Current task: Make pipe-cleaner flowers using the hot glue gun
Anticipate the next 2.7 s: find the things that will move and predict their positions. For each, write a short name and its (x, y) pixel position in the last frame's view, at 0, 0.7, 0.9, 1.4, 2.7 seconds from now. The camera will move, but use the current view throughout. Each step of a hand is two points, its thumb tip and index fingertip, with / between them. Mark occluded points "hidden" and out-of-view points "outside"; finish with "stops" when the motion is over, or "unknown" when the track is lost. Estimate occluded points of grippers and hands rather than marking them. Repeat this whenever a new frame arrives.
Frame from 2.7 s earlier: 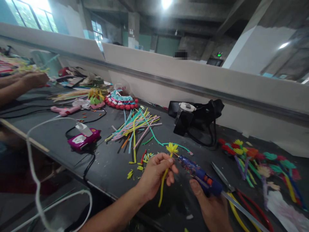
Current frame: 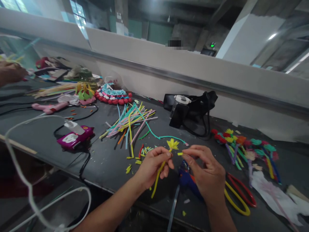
yellow pipe-cleaner flower with stem: (165, 162) (167, 165) (167, 165) (167, 165) (174, 156)
left hand: (172, 153)/(170, 157) (175, 157)/(173, 161) (175, 157)/(174, 160) (175, 158)/(174, 162) (176, 160)/(177, 159)

